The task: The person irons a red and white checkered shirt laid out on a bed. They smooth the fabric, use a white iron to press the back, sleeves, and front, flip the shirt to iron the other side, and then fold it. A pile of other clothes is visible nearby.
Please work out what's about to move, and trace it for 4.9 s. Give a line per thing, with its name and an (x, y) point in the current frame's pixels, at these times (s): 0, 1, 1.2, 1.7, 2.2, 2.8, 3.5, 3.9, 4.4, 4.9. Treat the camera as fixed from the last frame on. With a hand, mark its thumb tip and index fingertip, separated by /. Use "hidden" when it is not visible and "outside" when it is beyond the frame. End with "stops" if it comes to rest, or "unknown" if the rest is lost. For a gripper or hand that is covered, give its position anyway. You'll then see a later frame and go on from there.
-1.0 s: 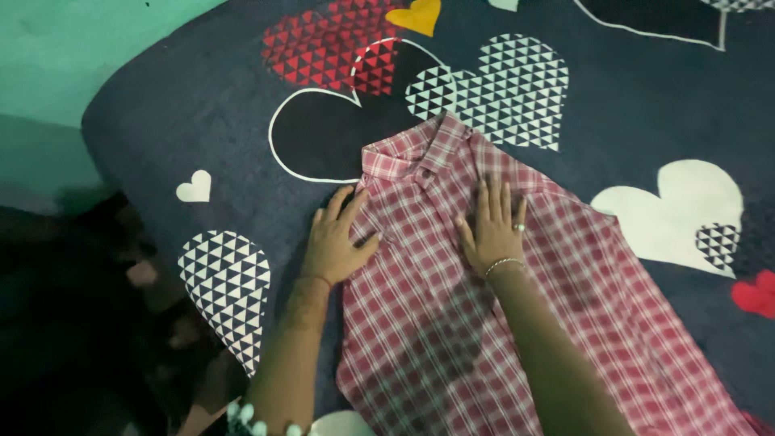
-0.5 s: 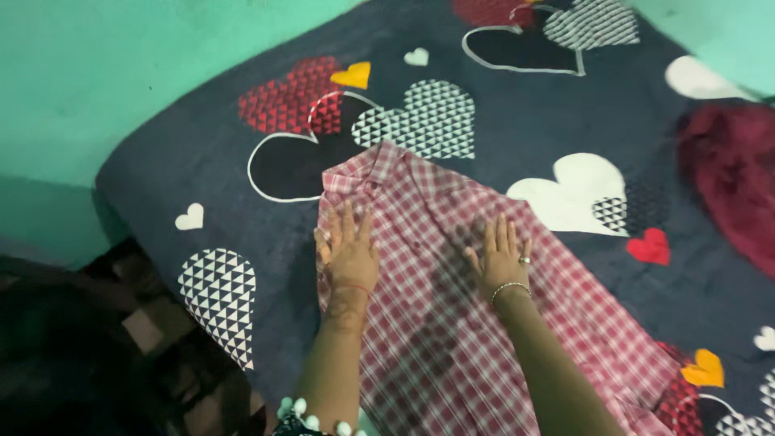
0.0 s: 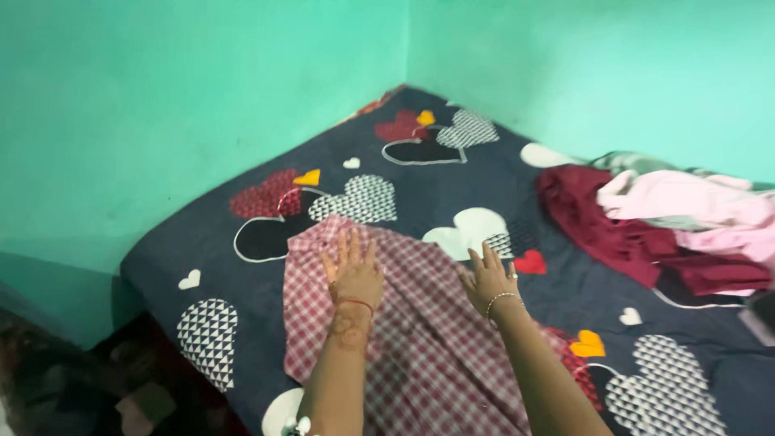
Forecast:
left hand: (381, 265)/(373, 237) outside/(568, 435) outside unknown
right hand: (461, 272)/(473, 248) outside/(694, 372) outside outside unknown

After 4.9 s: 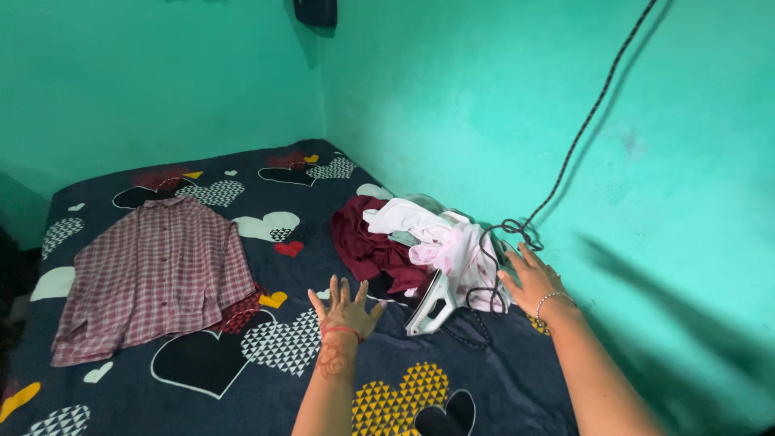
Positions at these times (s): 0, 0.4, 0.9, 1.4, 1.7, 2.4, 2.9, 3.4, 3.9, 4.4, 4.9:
light pink collared shirt: (460, 257) (460, 257) (460, 257) (472, 258) (468, 248) (436, 236) (409, 234) (378, 193) (275, 257) (208, 358) (292, 372)
left hand: (383, 303)/(363, 280) (379, 296)/(358, 283) (389, 313)/(374, 297) (385, 321)/(374, 305) (382, 277)/(379, 274) (416, 214)/(414, 201) (377, 206)/(365, 194) (391, 193)/(353, 178) (307, 246)/(260, 246) (232, 353)/(172, 336) (286, 434)/(244, 409)
right hand: (503, 276)/(511, 251) (481, 277)/(484, 259) (461, 281)/(449, 246) (466, 279)/(459, 253) (454, 236)/(457, 224) (432, 241)/(450, 217) (476, 209)/(476, 209) (405, 182)/(421, 143) (386, 230)/(387, 213) (296, 297)/(295, 280) (332, 364)/(337, 354)

